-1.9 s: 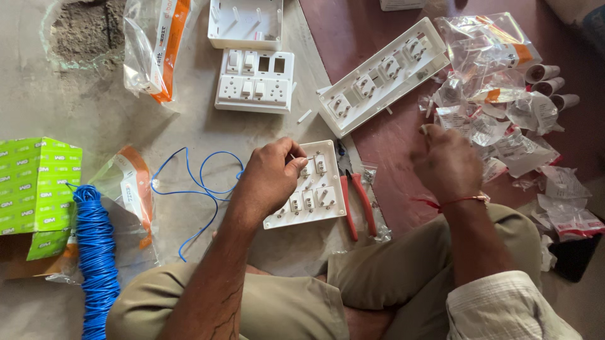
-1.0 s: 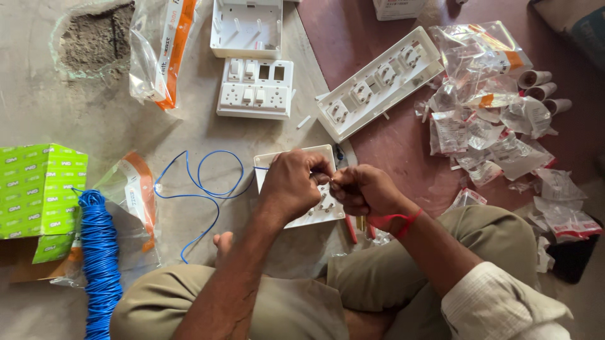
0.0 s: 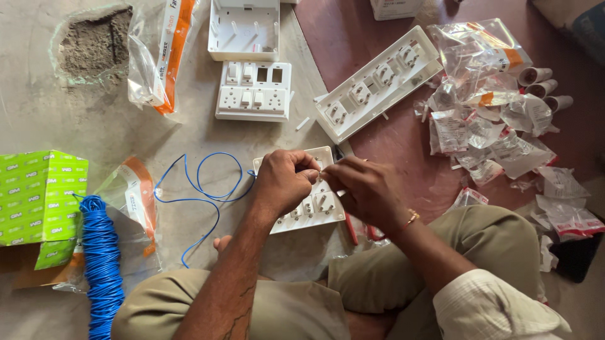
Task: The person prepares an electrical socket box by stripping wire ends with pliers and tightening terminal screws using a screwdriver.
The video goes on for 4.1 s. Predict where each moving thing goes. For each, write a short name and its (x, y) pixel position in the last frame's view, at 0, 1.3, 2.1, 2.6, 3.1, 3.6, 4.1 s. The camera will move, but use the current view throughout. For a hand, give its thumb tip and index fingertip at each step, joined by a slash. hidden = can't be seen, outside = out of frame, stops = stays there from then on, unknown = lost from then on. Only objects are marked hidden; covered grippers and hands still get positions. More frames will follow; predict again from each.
yellow screwdriver: hidden hidden (359, 162) (349, 170) (379, 158) (350, 167) (328, 167)
square white switch plate: (301, 190) (301, 190) (301, 190) (301, 190) (291, 187) (287, 187) (285, 187)
left hand: (315, 175)/(317, 171) (314, 170)/(313, 168) (317, 173)/(317, 175) (304, 177)/(304, 178) (296, 163)/(302, 174) (299, 162)/(303, 170) (303, 156)/(308, 168)
right hand: (324, 180)/(327, 174) (328, 174)/(325, 170) (327, 174)/(323, 170) (328, 169)/(329, 163) (379, 154)/(370, 127) (346, 169)/(350, 158) (327, 174)/(321, 165)

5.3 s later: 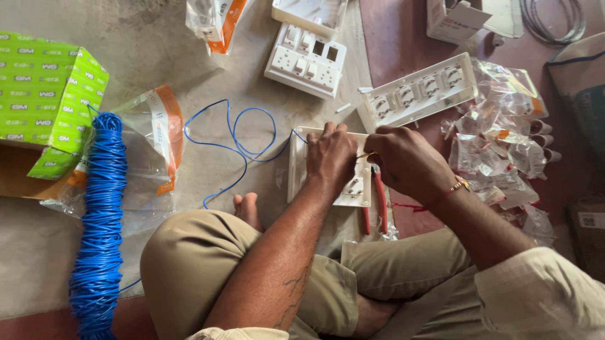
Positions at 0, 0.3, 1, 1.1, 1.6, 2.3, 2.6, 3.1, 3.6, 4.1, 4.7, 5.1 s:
yellow screwdriver: (371, 155) (375, 155) (386, 157) (386, 158) (381, 160) (383, 159) (383, 159) (392, 146) (373, 159) (370, 155) (376, 155) (379, 156)
left hand: (342, 158)/(346, 154) (347, 155)/(348, 155) (346, 156)/(351, 158) (347, 153)/(352, 156) (349, 149)/(352, 154) (348, 154)/(353, 158) (345, 153)/(350, 157) (351, 147)/(353, 151) (352, 153)/(350, 152) (351, 158)/(348, 158) (354, 149)/(348, 150) (349, 163)/(352, 163)
right hand: (375, 158)/(371, 154) (367, 163)/(375, 162) (380, 160)/(385, 158) (379, 164)/(381, 158) (375, 165)/(383, 160) (377, 165)/(383, 161) (380, 161)/(385, 160) (387, 162)/(396, 154) (363, 162)/(369, 161) (364, 163)/(367, 158) (367, 166)/(370, 158) (371, 169)/(368, 152)

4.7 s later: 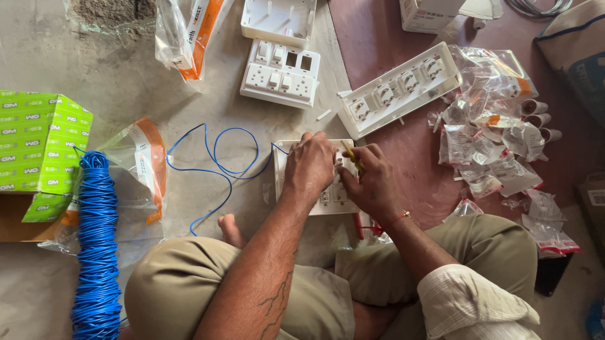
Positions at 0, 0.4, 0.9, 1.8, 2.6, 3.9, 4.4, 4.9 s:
yellow screwdriver: (353, 156) (357, 157) (357, 156) (359, 150) (369, 170) (356, 160) stops
left hand: (333, 153)/(327, 154) (328, 167)/(332, 167) (327, 162)/(332, 163) (331, 163)/(333, 161) (331, 157)/(341, 158) (339, 156)/(352, 159) stops
right hand: (346, 169)/(348, 160) (350, 171)/(345, 155) (348, 173)/(344, 156) (362, 165)/(359, 151) (368, 178)/(361, 169) (358, 169)/(361, 161) (351, 165)/(362, 151) (350, 166)/(362, 152)

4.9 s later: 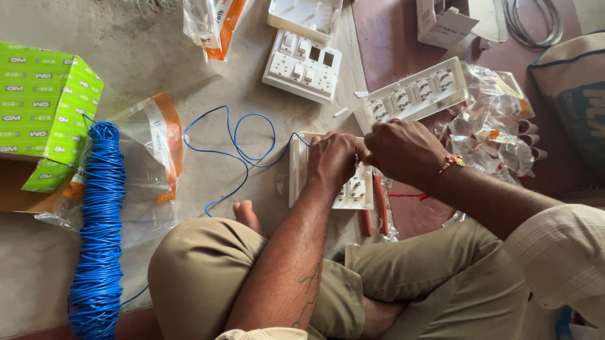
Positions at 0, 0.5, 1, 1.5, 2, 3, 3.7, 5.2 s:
yellow screwdriver: (367, 156) (371, 157) (366, 157) (374, 161) (376, 150) (379, 156) hidden (368, 158)
left hand: (350, 155)/(366, 159) (354, 153)/(363, 158) (347, 151)/(357, 151) (349, 150)/(355, 157) (345, 154)/(359, 158) (352, 150)/(359, 153) (351, 151)/(358, 156) (351, 152)/(360, 160)
right hand: (364, 163)/(376, 151) (371, 163)/(372, 150) (365, 161)/(378, 153) (372, 167)/(386, 154) (377, 164)/(382, 153) (380, 170)/(379, 157) (377, 164)/(377, 157) (370, 163)/(388, 159)

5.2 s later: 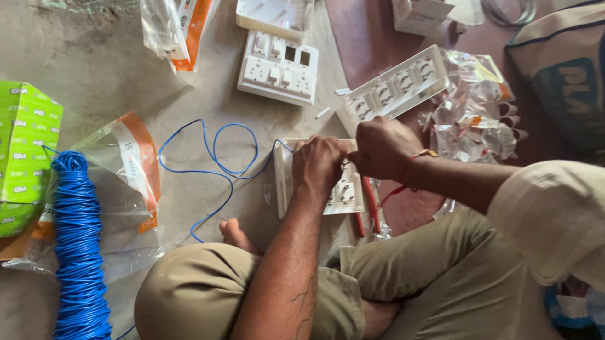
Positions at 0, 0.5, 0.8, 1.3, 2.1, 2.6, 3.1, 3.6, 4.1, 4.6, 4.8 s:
yellow screwdriver: (351, 158) hidden hidden hidden (344, 160) (368, 163) (388, 165) (394, 179) stops
left hand: (334, 152)/(343, 158) (332, 149)/(343, 153) (331, 154)/(335, 159) (330, 151)/(331, 158) (326, 147)/(328, 153) (332, 152)/(335, 157) (307, 146)/(315, 153) (322, 168)/(316, 160) (335, 164)/(330, 164) (315, 165)/(308, 162) (315, 159)/(307, 156)
right hand: (353, 161)/(371, 156) (370, 166)/(376, 168) (360, 164)/(367, 163) (363, 167)/(366, 166) (350, 161)/(360, 160) (351, 168)/(365, 163) (378, 168)/(385, 166) (330, 168)/(329, 161) (336, 176)/(331, 158) (330, 171)/(331, 172) (333, 170)/(330, 170)

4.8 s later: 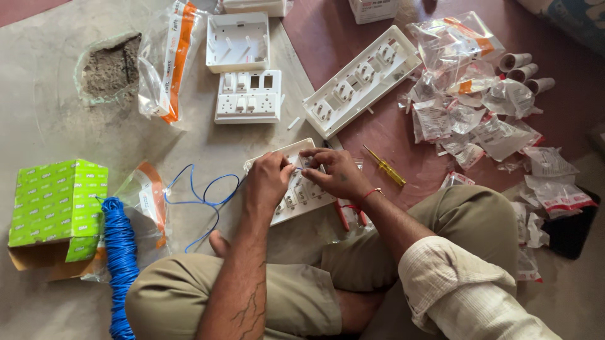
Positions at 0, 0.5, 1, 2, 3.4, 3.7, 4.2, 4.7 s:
loose blue wire: (207, 202) (204, 203) (203, 203) (208, 205) (215, 193) stops
red-handled pliers: (347, 207) (337, 180) (351, 179) (324, 180) (320, 185) (321, 185) (316, 186) (322, 181)
left hand: (293, 165)/(286, 164) (290, 166)/(283, 164) (288, 166)/(284, 163) (295, 157)/(290, 159) (287, 150)/(288, 159) (288, 150)/(289, 157) (285, 147)/(291, 160) (290, 151)/(291, 162)
right hand: (306, 173)/(309, 172) (331, 207)/(341, 177) (345, 185)/(344, 189) (325, 199)/(333, 209) (319, 201)/(314, 206) (314, 200)/(317, 213) (313, 191)/(305, 206) (311, 201)/(323, 222)

